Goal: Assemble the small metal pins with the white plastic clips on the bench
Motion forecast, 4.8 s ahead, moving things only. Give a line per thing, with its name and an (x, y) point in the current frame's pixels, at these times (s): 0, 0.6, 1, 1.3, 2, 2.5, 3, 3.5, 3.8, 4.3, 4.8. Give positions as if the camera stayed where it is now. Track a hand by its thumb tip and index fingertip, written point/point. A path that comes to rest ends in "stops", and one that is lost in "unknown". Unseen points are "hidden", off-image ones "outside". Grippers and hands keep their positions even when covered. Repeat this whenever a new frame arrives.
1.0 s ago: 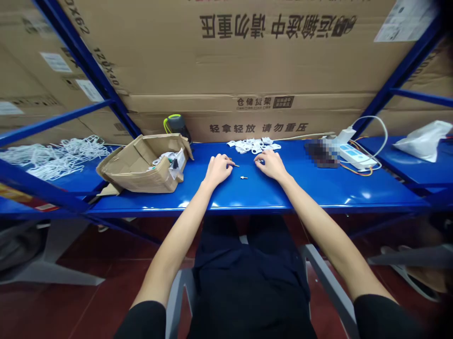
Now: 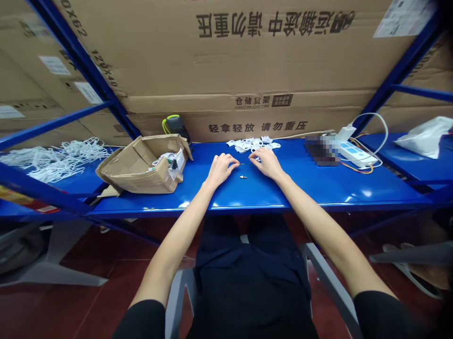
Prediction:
small metal pin: (241, 164) (240, 160) (242, 160) (243, 162) (244, 164) (243, 162) (244, 164) (245, 165) (245, 170) stops
small white plastic clip: (250, 158) (256, 162) (250, 159) (248, 160) (246, 164) (244, 162) (244, 164) (245, 165) (244, 170) (242, 173) (242, 173)
right hand: (252, 160)/(249, 161) (257, 162)/(256, 163) (250, 160)/(248, 159) (247, 162)/(247, 160) (245, 164)/(247, 165) (243, 163)/(245, 164) (243, 164)/(244, 166) (244, 165)/(245, 167) (246, 170)/(246, 171) (244, 174)/(245, 175) (246, 166)/(246, 168)

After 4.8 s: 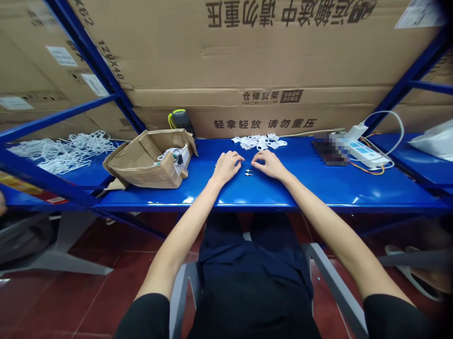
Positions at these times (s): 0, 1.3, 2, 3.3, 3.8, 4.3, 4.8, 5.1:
small metal pin: hidden (246, 165) (244, 164) (250, 165) (245, 160) (247, 156) stops
small white plastic clip: hidden hidden hidden (260, 157) (257, 158) (251, 156) stops
right hand: (251, 163)/(251, 165) (266, 156)/(264, 158) (266, 156)/(264, 159) (261, 156)/(257, 154) (259, 158)/(257, 160) (251, 157)/(249, 158) (250, 155)/(253, 155) (250, 157)/(249, 156)

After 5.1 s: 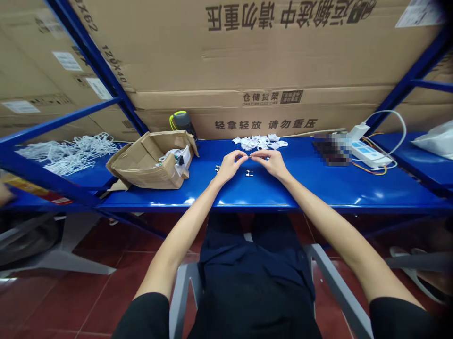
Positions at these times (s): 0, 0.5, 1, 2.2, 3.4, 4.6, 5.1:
small metal pin: (249, 156) (249, 157) (250, 157) (250, 159) (249, 155) (249, 159) (250, 168)
small white plastic clip: (251, 156) (251, 157) (251, 157) (251, 159) (251, 155) (249, 159) (248, 168)
left hand: (248, 157)/(248, 159) (249, 157)/(248, 159) (251, 159)/(249, 159) (251, 159)/(249, 161) (249, 156)/(248, 157) (248, 158)/(249, 160) (238, 159)/(242, 157)
right hand: (251, 157)/(250, 157) (251, 159)/(252, 159) (251, 159)/(251, 160) (251, 160)/(249, 160) (252, 156)/(252, 156) (250, 158)/(251, 160) (250, 168)/(251, 170)

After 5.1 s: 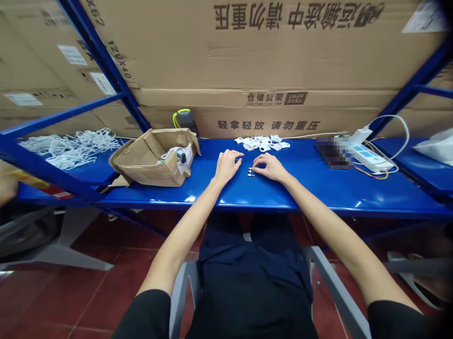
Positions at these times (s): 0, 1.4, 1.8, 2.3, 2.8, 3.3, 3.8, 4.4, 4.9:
small metal pin: hidden (237, 158) (238, 160) (241, 160) (249, 159) stops
small white plastic clip: hidden hidden (264, 158) (261, 159) (256, 158) (254, 158) stops
left hand: (240, 158)/(244, 157) (236, 159)/(238, 160) (238, 160)/(239, 162) (241, 159)/(239, 161) (246, 158)/(247, 160) (250, 158)/(249, 160) (252, 160)/(253, 161) (251, 160)/(249, 163) (251, 162)/(250, 164)
right hand: (252, 168)/(252, 170) (269, 157)/(265, 157) (265, 157)/(263, 159) (262, 160)/(260, 161) (256, 159)/(254, 157) (252, 159)/(253, 158) (254, 160)/(254, 160) (255, 160)/(252, 158) (255, 162)/(250, 162)

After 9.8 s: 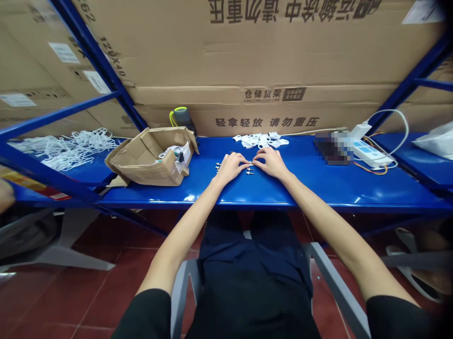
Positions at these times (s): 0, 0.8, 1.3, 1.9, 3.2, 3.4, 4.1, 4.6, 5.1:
left hand: (249, 164)/(250, 165) (248, 164)/(249, 165) (249, 164)/(248, 166) (249, 165)/(249, 165) (248, 161)/(249, 162) (248, 162)/(249, 163) (249, 166)/(249, 166) (242, 165)/(248, 165) (238, 164)/(243, 158)
right hand: (253, 161)/(252, 162) (252, 164)/(251, 164) (251, 164)/(251, 166) (251, 165)/(251, 166) (252, 161)/(252, 163) (252, 161)/(252, 163) (252, 162)/(252, 164) (252, 164)/(252, 166) (262, 162)/(259, 153)

